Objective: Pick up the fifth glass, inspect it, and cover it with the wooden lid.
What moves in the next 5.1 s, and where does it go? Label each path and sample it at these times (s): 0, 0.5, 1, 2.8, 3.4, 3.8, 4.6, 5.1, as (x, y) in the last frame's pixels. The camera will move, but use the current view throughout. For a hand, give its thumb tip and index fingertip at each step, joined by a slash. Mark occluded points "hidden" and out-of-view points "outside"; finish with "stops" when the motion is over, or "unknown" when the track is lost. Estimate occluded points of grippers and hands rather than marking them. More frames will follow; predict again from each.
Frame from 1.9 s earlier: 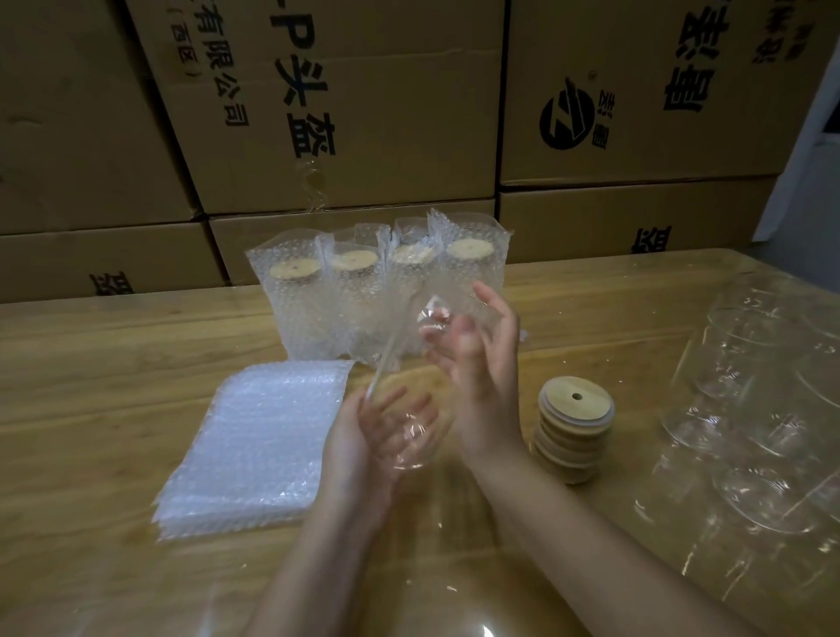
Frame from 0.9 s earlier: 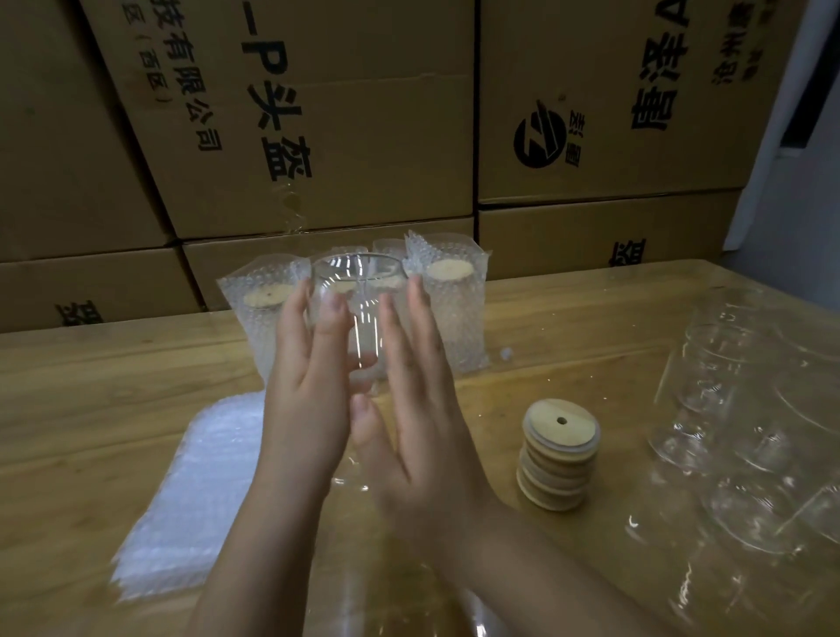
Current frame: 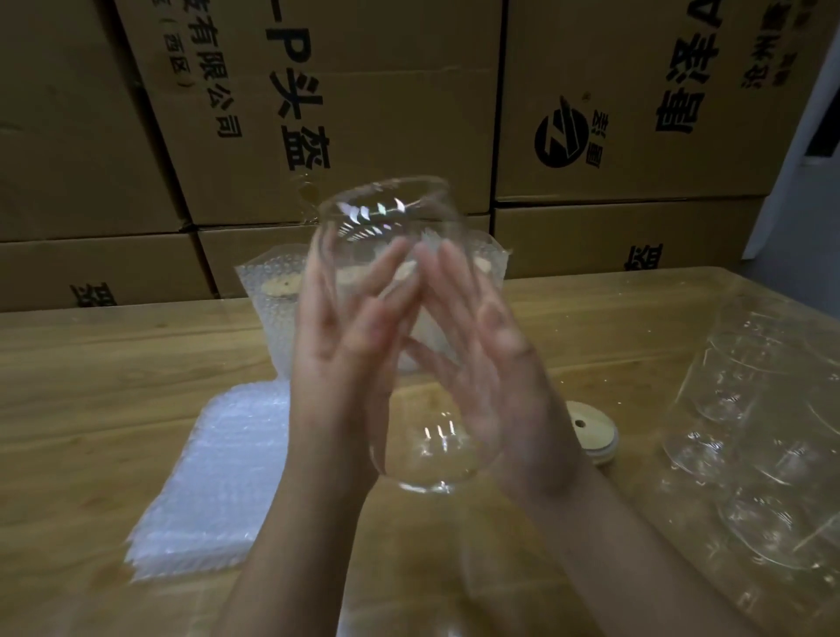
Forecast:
clear drinking glass: (409, 335) (415, 326) (377, 303) (468, 367) (443, 352) (430, 345) (441, 409) (439, 409)
round wooden lid: (584, 427) (584, 427) (584, 427) (584, 427) (584, 427) (584, 427) (563, 412) (517, 311)
left hand: (426, 303)/(360, 218) (408, 303)/(352, 247) (386, 288)/(277, 214) (488, 368)/(433, 265) unknown
right hand: (463, 301)/(434, 238) (432, 320)/(454, 240) (452, 335)/(409, 301) (541, 278)/(492, 246) unknown

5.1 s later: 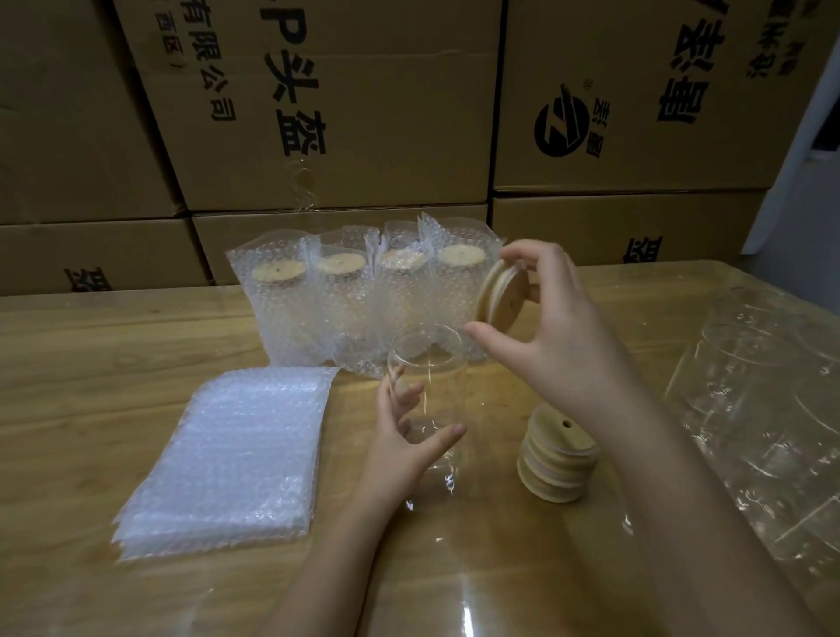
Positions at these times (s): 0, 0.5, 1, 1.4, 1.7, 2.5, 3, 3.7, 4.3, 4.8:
round wooden lid: (501, 296) (431, 332) (431, 336) (429, 337) (426, 336) (422, 340) (429, 339) (436, 338) (430, 341) (426, 340)
left hand: (467, 432)/(413, 366) (468, 426)/(411, 367) (466, 428)/(408, 364) (467, 430)/(409, 367) (463, 429)/(410, 369) (459, 424)/(412, 365) (475, 346)/(424, 306) (464, 339)/(427, 328) (451, 355)/(434, 314) (377, 378)/(422, 369)
right hand: (460, 327)/(492, 250) (399, 362)/(430, 292) (406, 362)/(436, 308) (424, 361)/(420, 311) (431, 376)/(421, 322) (427, 417)/(420, 328) (421, 390)/(456, 296) (418, 395)/(450, 302) (419, 390)/(433, 298) (416, 389)/(429, 308)

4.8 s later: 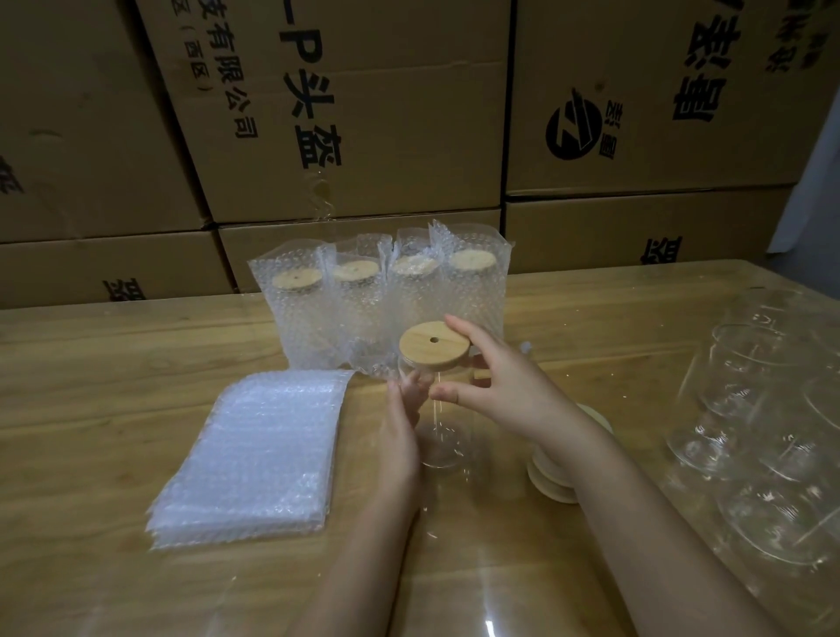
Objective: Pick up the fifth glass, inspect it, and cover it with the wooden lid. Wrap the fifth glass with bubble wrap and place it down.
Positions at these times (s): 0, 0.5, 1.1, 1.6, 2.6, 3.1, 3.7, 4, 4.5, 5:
clear drinking glass: (440, 405) (435, 402) (424, 403) stops
bubble wrap pouch: (257, 449) (257, 449) (251, 448) (257, 367) (362, 286) (350, 294) (349, 341) (363, 362) (349, 363) (352, 360)
left hand: (389, 379)/(433, 371) (343, 377)/(334, 378) (350, 434)/(315, 416) (250, 362)/(272, 353) (276, 322)/(316, 327) (266, 336)/(266, 326) (239, 316)/(244, 296) (269, 326)/(253, 292) (442, 395)/(408, 378) (380, 359)/(376, 367)
right hand: (425, 390)/(438, 312) (426, 390)/(440, 310) (427, 396)/(438, 311) (426, 395)/(438, 311) (500, 264)/(476, 303) (493, 291)/(483, 300) (487, 311)/(483, 266) (467, 320)/(476, 272) (399, 341)/(399, 349) (390, 353)/(401, 361)

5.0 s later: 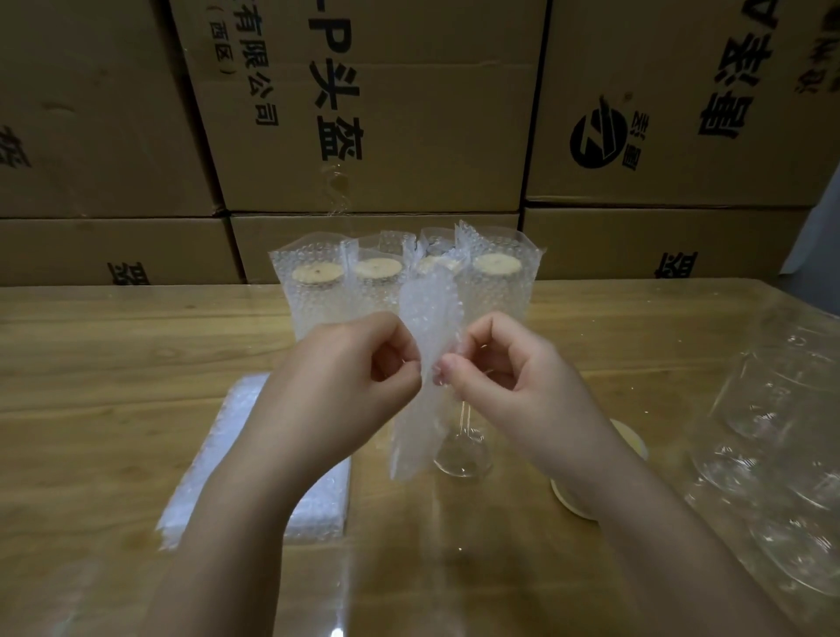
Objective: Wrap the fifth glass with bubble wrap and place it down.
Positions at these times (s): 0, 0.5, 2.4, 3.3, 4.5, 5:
clear drinking glass: (463, 415) (463, 415) hidden (475, 414) (492, 314) (470, 369)
round wooden lid: (470, 347) (470, 347) hidden (485, 355) (589, 260) (497, 318)
bubble wrap pouch: (427, 368) (444, 370) hidden (396, 373) (429, 389) (432, 389)
left hand: (422, 364)/(418, 371) (385, 345)/(375, 369) unknown
right hand: (436, 358)/(449, 367) (499, 335)/(512, 340) unknown

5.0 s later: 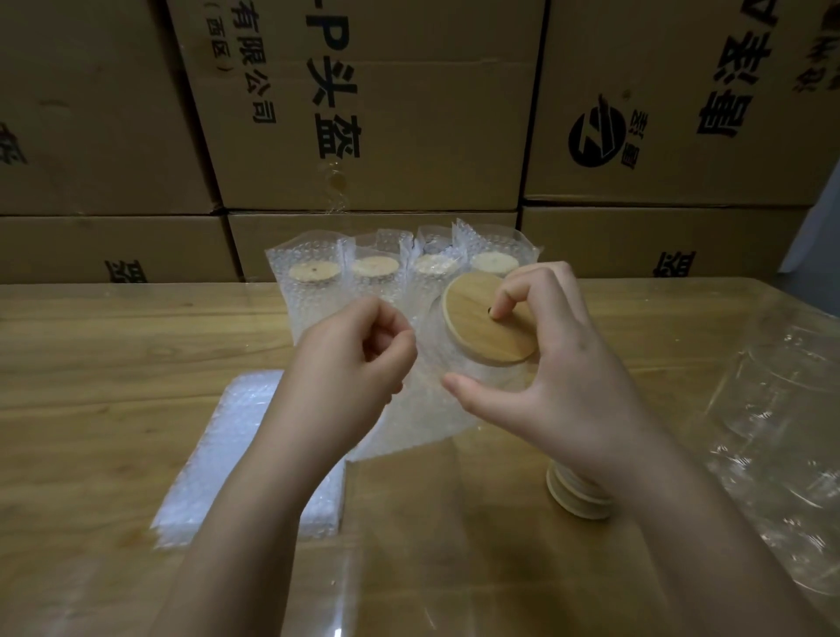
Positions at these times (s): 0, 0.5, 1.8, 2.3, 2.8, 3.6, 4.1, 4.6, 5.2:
clear drinking glass: (462, 368) (456, 412) (442, 424) stops
round wooden lid: (491, 317) (470, 354) (447, 356) (438, 355) (444, 354) (444, 356) stops
bubble wrap pouch: (427, 387) (442, 415) (442, 411) stops
left hand: (407, 332)/(413, 346) (425, 334)/(429, 346) (391, 365)/(393, 368) (367, 323)/(362, 331) (372, 332)/(372, 337) (400, 352)/(394, 357) (382, 342)/(380, 349) (400, 358)/(393, 334) (378, 346)/(369, 352)
right hand: (442, 384)/(489, 319) (438, 422)/(463, 356) (518, 342)/(509, 347) (525, 326)/(520, 326) (531, 329)/(520, 326) (439, 385)/(463, 362) (501, 345)/(470, 337) (509, 350)/(503, 338) (518, 337)/(513, 338)

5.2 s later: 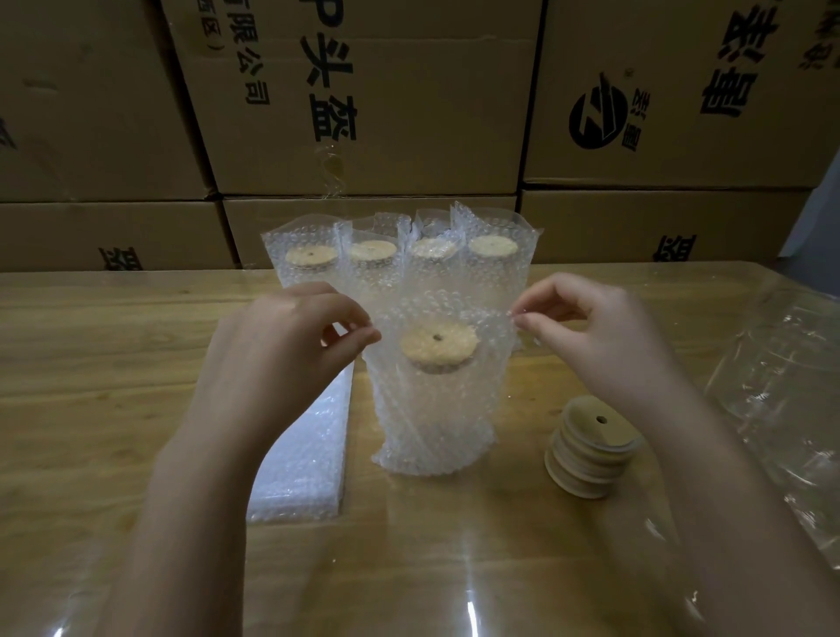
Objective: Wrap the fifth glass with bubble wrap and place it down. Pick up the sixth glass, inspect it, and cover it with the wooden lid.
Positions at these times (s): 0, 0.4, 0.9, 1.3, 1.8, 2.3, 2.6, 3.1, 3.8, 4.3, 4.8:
clear drinking glass: (437, 405) (440, 404) (434, 402) (435, 402) (582, 295) (597, 280) (563, 293) (547, 296) (542, 295) (555, 296) (555, 296)
round wooden lid: (438, 341) (439, 337) (432, 339) (438, 335) (613, 221) (619, 221) (575, 240) (552, 247) (548, 245) (560, 244) (560, 244)
bubble wrap pouch: (437, 389) (440, 386) (425, 384) (427, 386) (581, 271) (599, 264) (564, 276) (547, 279) (544, 278) (557, 279) (557, 279)
left hand: (375, 328)/(367, 333) (320, 289)/(322, 279) (434, 413)/(414, 372) (399, 394)/(403, 371) (387, 403)/(407, 407) (393, 403)/(410, 416) (387, 402)/(407, 426) (392, 402)/(413, 432) (393, 403)/(412, 434) (384, 408)/(404, 433) (392, 410)/(411, 438)
right hand: (517, 318)/(512, 318) (480, 345)/(510, 248) (410, 414)/(439, 325) (405, 394)/(443, 312) (566, 260)/(589, 225) (574, 237)/(642, 233) (542, 256)/(604, 250) (523, 269)/(574, 245) (528, 285)/(566, 246) (555, 289)/(580, 262) (757, 371)/(743, 338)

